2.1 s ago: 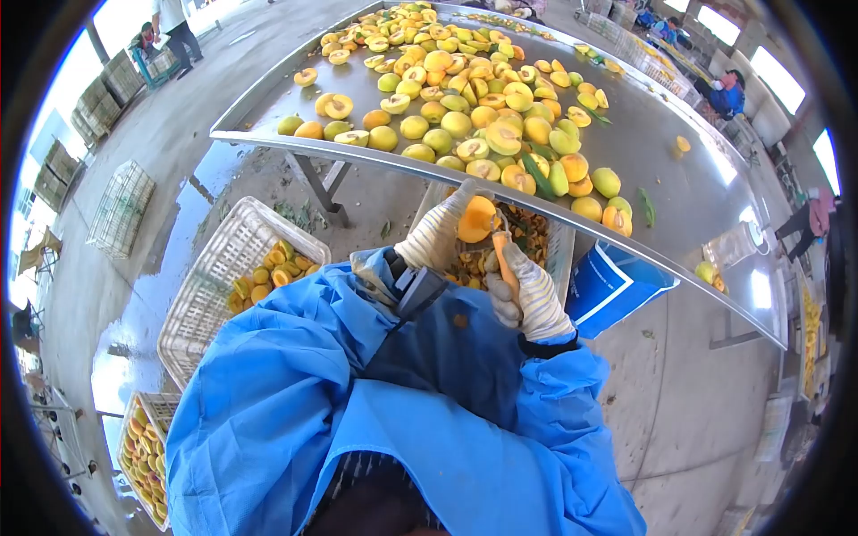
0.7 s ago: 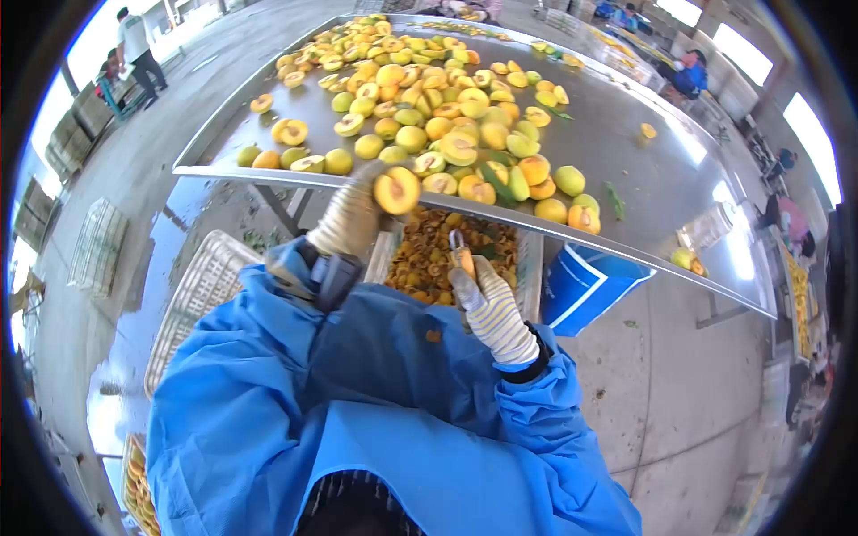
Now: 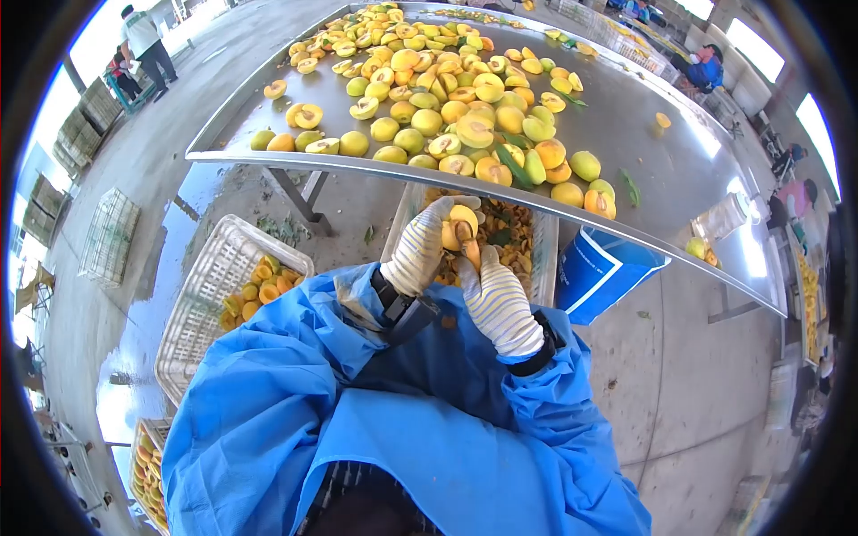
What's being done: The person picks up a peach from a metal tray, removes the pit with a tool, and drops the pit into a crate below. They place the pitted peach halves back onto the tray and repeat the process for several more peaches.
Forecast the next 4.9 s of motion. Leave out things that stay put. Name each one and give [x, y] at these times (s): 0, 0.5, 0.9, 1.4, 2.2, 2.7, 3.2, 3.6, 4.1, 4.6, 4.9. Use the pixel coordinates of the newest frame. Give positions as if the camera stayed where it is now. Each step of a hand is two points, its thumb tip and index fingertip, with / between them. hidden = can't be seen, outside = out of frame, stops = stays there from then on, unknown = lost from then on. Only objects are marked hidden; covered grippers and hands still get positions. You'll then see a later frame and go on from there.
orange-handled pitting tool: [469, 248] [462, 250] [470, 259] [470, 260] [452, 265] [496, 240] [511, 263] [490, 266] [487, 260] [470, 242] [463, 245]
yellow-orange peach half: [459, 226] [453, 227] [444, 223] [459, 223] [453, 238] [439, 230] hidden hidden hidden hidden hidden
yellow peach half: [363, 109] [363, 109] [363, 109] [363, 109] [363, 109] [363, 109] [363, 109] [361, 87] [359, 52] [445, 221] [454, 222]
left hand: [451, 198]/[471, 201] [446, 209]/[465, 201] [441, 206]/[455, 204] [456, 194]/[476, 212] [454, 193]/[466, 216] [430, 182]/[454, 203] [304, 232]/[288, 214] [366, 96]/[355, 92] [382, 69]/[376, 57] [414, 178]/[457, 190] [423, 185]/[465, 201]
right hand: [461, 264]/[479, 261] [457, 265]/[468, 261] [479, 245]/[460, 286] [479, 246]/[465, 281] [465, 250]/[449, 283] [504, 237]/[481, 261] [507, 273]/[517, 256] [483, 275]/[497, 261] [478, 272]/[490, 258] [463, 260]/[473, 254] [458, 260]/[474, 255]

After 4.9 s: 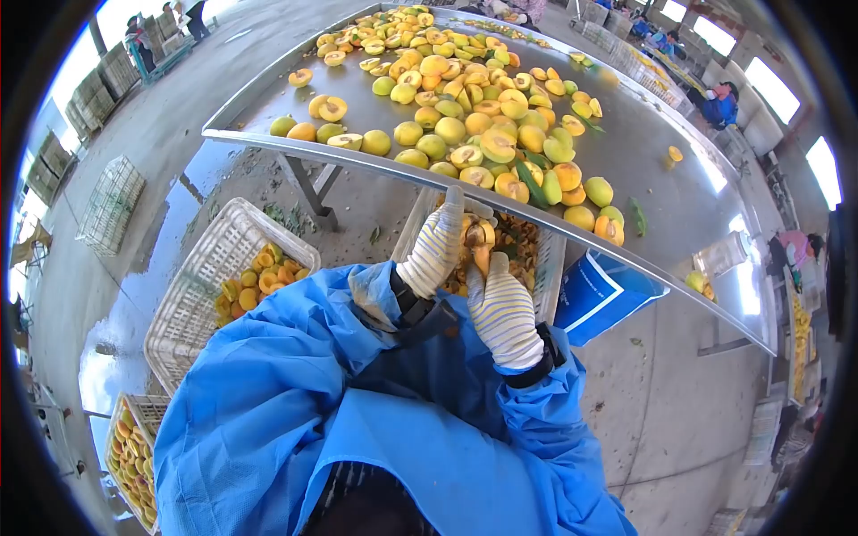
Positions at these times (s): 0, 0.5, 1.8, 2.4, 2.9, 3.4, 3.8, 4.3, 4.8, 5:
orange-handled pitting tool: [480, 256] [482, 250] [477, 269] [520, 280] [518, 282] [511, 290] [497, 257] [489, 259] [481, 261] [480, 269]
large yellow peach half: [332, 109] [332, 109] [332, 109] [332, 109] [332, 109] [345, 112] [386, 125] [484, 234] stops
left hand: [451, 192]/[486, 214] [463, 199]/[489, 206] [481, 196]/[500, 219] [462, 213]/[452, 214] [285, 158]/[278, 143] [345, 123]/[335, 106] [386, 113]/[391, 110] [470, 202]/[489, 207] [469, 199]/[491, 216] [475, 198]/[493, 216]
right hand: [473, 270]/[489, 267] [483, 260]/[471, 273] [495, 260]/[471, 286] [514, 291]/[528, 280] [519, 298]/[524, 268] [506, 300]/[522, 272] [492, 272]/[496, 259] [482, 272]/[496, 272] [481, 268]/[463, 287] [491, 264]/[469, 292]

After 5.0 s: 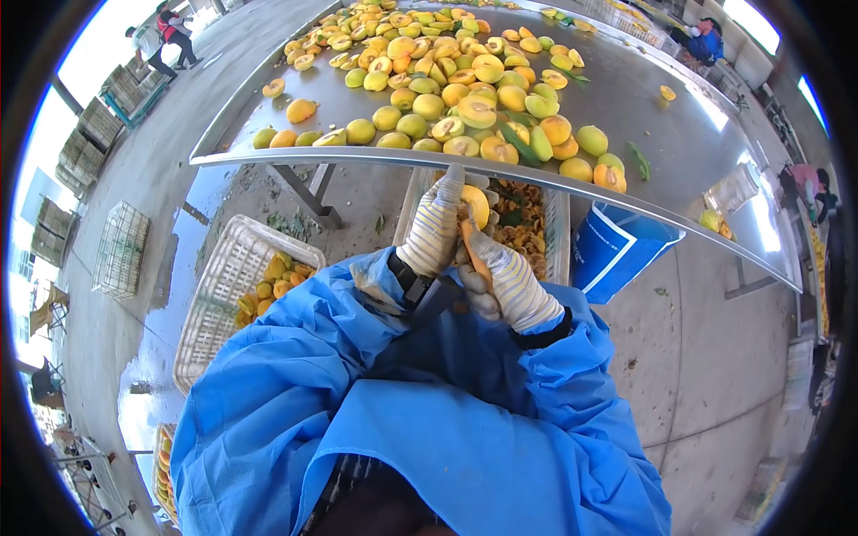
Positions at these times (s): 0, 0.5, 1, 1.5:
orange-handled pitting tool: [471, 239] [473, 238] [467, 241] [524, 232]
left hand: [453, 166]/[478, 182] [455, 164]/[482, 177] [451, 169]/[484, 191] [462, 200]/[461, 180]
right hand: [480, 231]/[464, 264] [488, 225]/[470, 254] [474, 235]/[464, 264] [518, 241]/[532, 237]

